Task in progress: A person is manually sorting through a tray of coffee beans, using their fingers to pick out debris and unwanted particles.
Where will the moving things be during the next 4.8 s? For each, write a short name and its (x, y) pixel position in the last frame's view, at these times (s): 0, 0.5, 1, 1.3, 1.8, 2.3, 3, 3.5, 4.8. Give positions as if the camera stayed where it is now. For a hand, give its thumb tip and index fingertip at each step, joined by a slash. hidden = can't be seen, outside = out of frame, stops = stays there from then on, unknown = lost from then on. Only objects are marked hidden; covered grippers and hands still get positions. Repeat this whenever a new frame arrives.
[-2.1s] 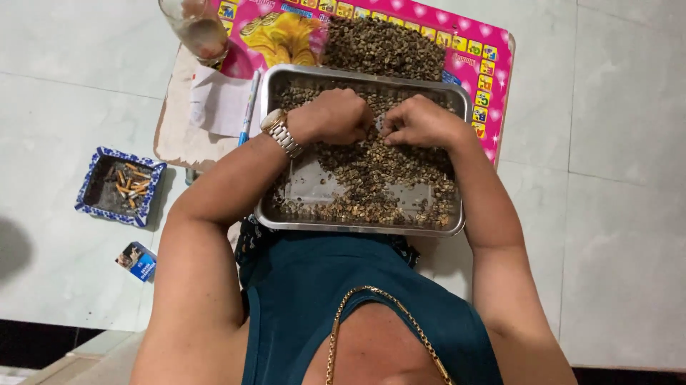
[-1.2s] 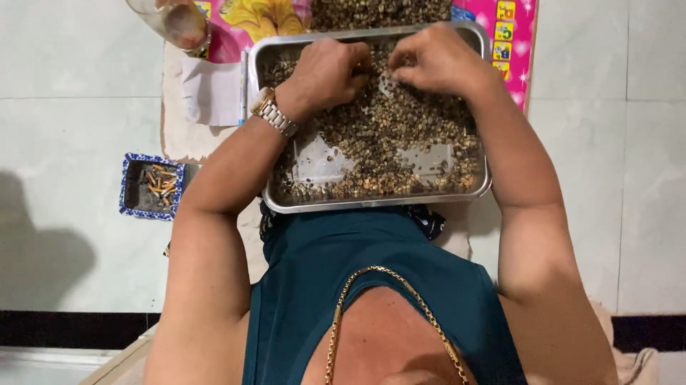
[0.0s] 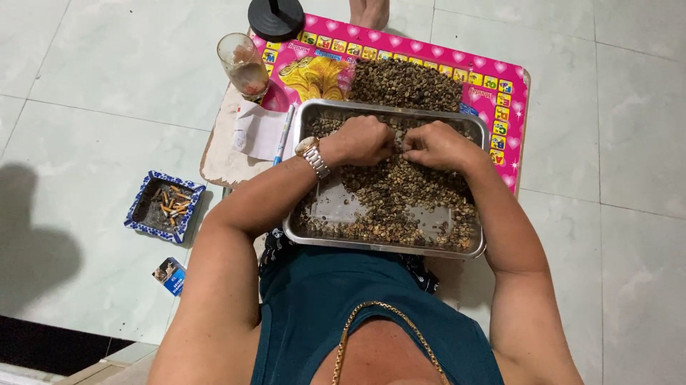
left hand: (386, 153)/(382, 150) (385, 165)/(379, 158) (384, 172)/(381, 169) (395, 149)/(398, 155) (383, 182)/(381, 177) (392, 167)/(388, 169) (386, 184)/(385, 178) (388, 195)/(384, 187) (388, 186)/(386, 184)
right hand: (411, 159)/(413, 156) (436, 127)/(431, 130) (408, 178)/(410, 173) (406, 178)/(413, 171) (406, 177)/(408, 171) (411, 157)/(413, 165) (406, 179)/(404, 168) (408, 166)/(410, 162) (424, 146)/(415, 147)

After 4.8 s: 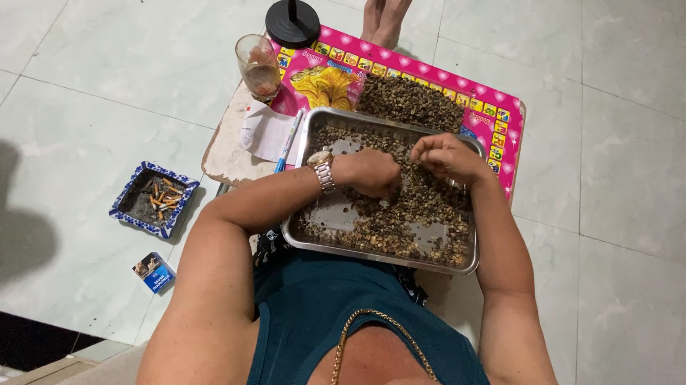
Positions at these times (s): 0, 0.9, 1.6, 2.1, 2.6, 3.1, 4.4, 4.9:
left hand: (386, 194)/(384, 192) (440, 55)/(427, 80) (369, 206)/(367, 198) (370, 176)/(368, 178) (377, 200)/(376, 192) (382, 169)/(380, 178) (364, 169)/(365, 151) (381, 187)/(379, 181)
right hand: (425, 159)/(416, 159) (460, 77)/(447, 102) (400, 210)/(397, 200) (420, 188)/(414, 183) (403, 203)/(405, 187) (425, 172)/(423, 174) (398, 200)/(400, 186) (421, 172)/(423, 185)

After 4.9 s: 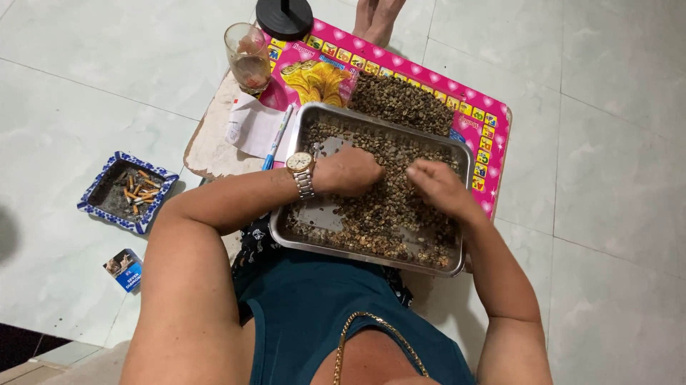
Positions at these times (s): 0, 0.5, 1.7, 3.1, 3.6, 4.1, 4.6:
left hand: (369, 183)/(367, 176) (407, 110)/(388, 129) (371, 181)/(374, 162) (398, 133)/(382, 143) (385, 168)/(383, 166) (400, 146)/(390, 150) (393, 168)/(393, 166)
right hand: (410, 170)/(411, 183) (460, 101)/(445, 122) (397, 197)/(399, 168) (426, 151)/(416, 141) (399, 179)/(399, 176) (418, 149)/(416, 148) (400, 172)/(402, 172)

